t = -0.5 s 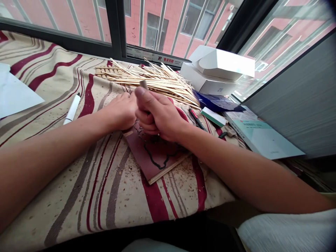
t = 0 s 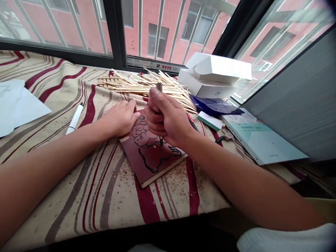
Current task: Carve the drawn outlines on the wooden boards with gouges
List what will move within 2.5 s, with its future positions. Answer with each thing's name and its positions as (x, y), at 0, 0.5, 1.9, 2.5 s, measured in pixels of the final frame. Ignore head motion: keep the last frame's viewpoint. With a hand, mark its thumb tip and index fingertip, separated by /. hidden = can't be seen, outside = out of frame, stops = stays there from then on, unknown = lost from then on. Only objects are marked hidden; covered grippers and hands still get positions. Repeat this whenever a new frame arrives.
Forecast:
metal carving gouge: (160, 115) (158, 115) (152, 118) (146, 118)
right hand: (148, 73)/(160, 106) (147, 73)/(158, 107) (138, 83)/(151, 113) (125, 102)/(143, 118)

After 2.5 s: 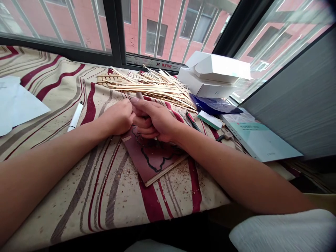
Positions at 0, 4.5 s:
metal carving gouge: (148, 118) (167, 112)
right hand: (127, 101)/(145, 118) (151, 84)/(164, 111)

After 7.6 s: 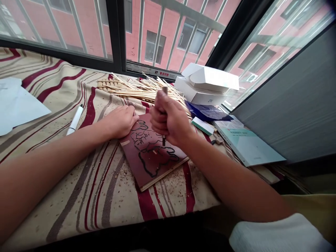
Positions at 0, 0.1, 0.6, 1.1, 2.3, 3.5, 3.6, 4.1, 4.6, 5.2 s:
metal carving gouge: (164, 117) (167, 116) (156, 122) (156, 122) (156, 121) (153, 125) (154, 124) (154, 124) (152, 125) (151, 125)
right hand: (149, 90)/(161, 114) (155, 85)/(166, 111) (143, 93)/(154, 116) (140, 96)/(153, 118) (146, 88)/(157, 115) (140, 97)/(152, 120) (141, 96)/(152, 120) (141, 95)/(152, 115) (136, 102)/(151, 118) (133, 100)/(147, 117)

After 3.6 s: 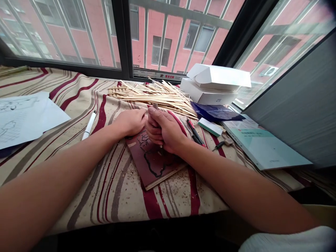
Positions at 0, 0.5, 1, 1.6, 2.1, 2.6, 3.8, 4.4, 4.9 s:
metal carving gouge: (159, 127) (159, 127) (157, 128) (156, 128) (147, 130) (160, 131) (158, 127) (158, 126) (161, 126)
right hand: (146, 102)/(157, 123) (146, 100)/(157, 119) (141, 108)/(156, 121) (139, 106)/(152, 121) (129, 113)/(144, 125) (149, 105)/(160, 123) (147, 98)/(158, 119) (145, 102)/(157, 121) (148, 100)/(160, 120)

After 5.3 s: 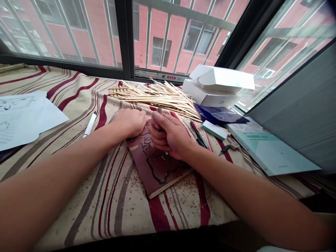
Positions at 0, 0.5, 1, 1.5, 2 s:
metal carving gouge: (163, 132) (165, 129) (176, 124) (164, 130) (165, 129)
right hand: (149, 108)/(162, 126) (152, 105)/(162, 123) (165, 94)/(173, 116) (149, 106)/(160, 123) (150, 105)/(162, 124)

